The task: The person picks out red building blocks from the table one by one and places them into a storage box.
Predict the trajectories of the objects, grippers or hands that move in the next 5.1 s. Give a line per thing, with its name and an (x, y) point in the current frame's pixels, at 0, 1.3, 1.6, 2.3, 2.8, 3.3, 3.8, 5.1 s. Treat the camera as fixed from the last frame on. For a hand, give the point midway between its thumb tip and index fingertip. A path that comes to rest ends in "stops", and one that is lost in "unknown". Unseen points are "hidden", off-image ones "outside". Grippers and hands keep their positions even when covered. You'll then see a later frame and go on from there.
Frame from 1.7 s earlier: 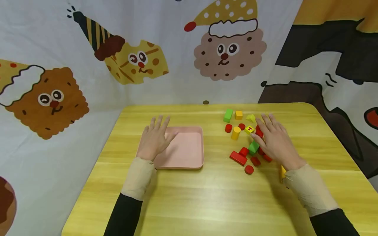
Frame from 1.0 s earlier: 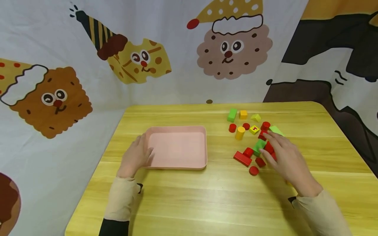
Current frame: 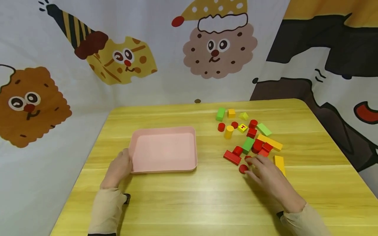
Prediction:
short red cylinder block: (243, 169) (242, 170) (243, 170) (242, 169) (243, 168) (237, 162) (220, 155) (189, 157)
right hand: (248, 167) (242, 173) (242, 172) (242, 172) (243, 171) (236, 166) (219, 158) (189, 160)

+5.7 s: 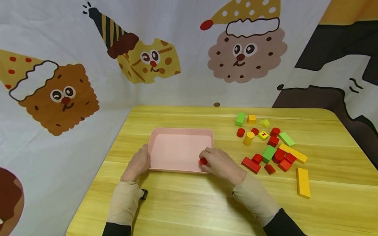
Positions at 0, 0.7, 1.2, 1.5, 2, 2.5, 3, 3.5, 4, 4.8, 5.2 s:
small rounded red block: (257, 159) (257, 159) (257, 159) (257, 159) (257, 159) (257, 159) (257, 158) (257, 157) (256, 156) (251, 153) (245, 148)
right hand: (203, 165) (201, 166) (202, 166) (202, 165) (206, 161) (218, 162) (242, 162) (251, 166) (254, 169) stops

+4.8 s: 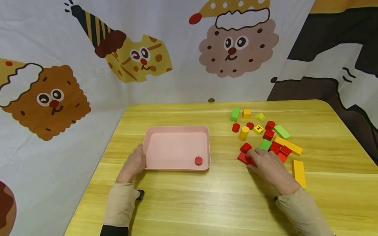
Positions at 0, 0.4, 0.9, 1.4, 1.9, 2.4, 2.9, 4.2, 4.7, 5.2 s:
red rectangular block: (246, 159) (246, 159) (245, 157) (241, 154) (234, 152) (232, 152) (232, 152) (222, 148) (212, 147) (203, 146)
small rounded red block: (246, 148) (240, 144) (231, 136) (222, 130) (212, 122) (202, 115) (193, 108) (188, 104) stops
right hand: (249, 163) (250, 163) (248, 159) (244, 157) (237, 154) (235, 154) (235, 154) (225, 151) (215, 150) (207, 150)

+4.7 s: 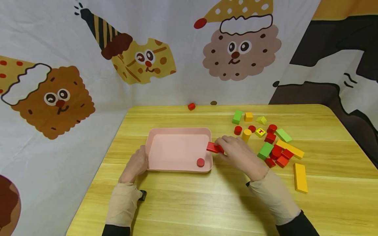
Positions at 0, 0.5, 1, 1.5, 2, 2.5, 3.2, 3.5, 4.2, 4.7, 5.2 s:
red rectangular block: (215, 148) (206, 147) (202, 148) (199, 150) (199, 153) stops
right hand: (218, 152) (210, 151) (206, 152) (203, 153) (203, 155) (203, 156) (203, 155) (204, 154) (210, 145) (220, 137) (226, 132)

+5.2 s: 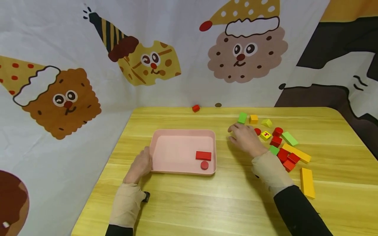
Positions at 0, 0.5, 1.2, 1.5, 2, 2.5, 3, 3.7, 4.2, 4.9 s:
short red cylinder block: hidden hidden (240, 133) (240, 133) (239, 132) (237, 131) (239, 134) (235, 135) (230, 136) (221, 139)
right hand: (231, 135) (238, 132) (242, 132) (242, 133) (238, 131) (238, 131) (238, 133) (234, 136) (229, 138) (220, 140)

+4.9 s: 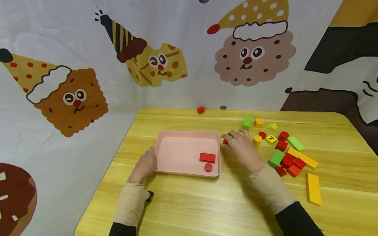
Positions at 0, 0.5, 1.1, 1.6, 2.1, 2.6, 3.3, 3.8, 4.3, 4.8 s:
short red cylinder block: (226, 142) (219, 143) (212, 144) (210, 145) stops
right hand: (225, 142) (218, 142) (210, 145) (207, 146) (208, 148) (208, 148) (210, 146) (216, 147) (225, 145) (246, 141)

